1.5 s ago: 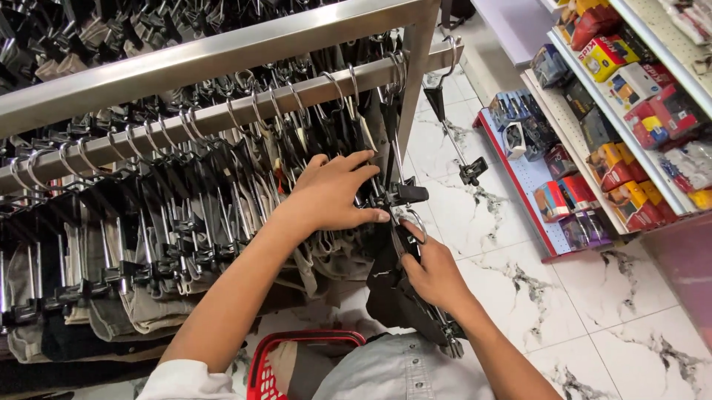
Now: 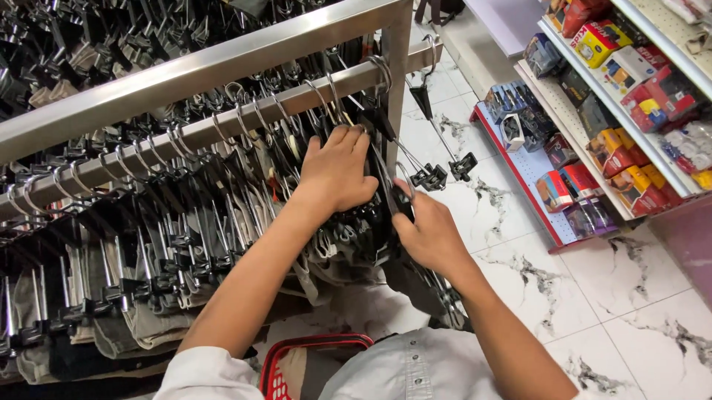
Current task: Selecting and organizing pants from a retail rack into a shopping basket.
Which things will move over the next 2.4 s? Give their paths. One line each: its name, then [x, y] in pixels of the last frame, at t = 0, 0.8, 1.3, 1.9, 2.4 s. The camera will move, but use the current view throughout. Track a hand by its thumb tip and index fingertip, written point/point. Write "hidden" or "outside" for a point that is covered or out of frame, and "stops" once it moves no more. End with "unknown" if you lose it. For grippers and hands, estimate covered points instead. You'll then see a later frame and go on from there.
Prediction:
dark pants on clip hangers: [421, 276] [407, 257] [402, 237] [393, 225] [390, 226]
left hand: [363, 181]/[365, 138] [362, 185]/[350, 164] [365, 180]/[350, 164] [363, 178]/[355, 165] [347, 170]/[338, 182]
right hand: [402, 217]/[397, 181] [390, 199]/[388, 185] [368, 169]/[372, 145] [357, 150]/[362, 124] [342, 133]/[349, 109]

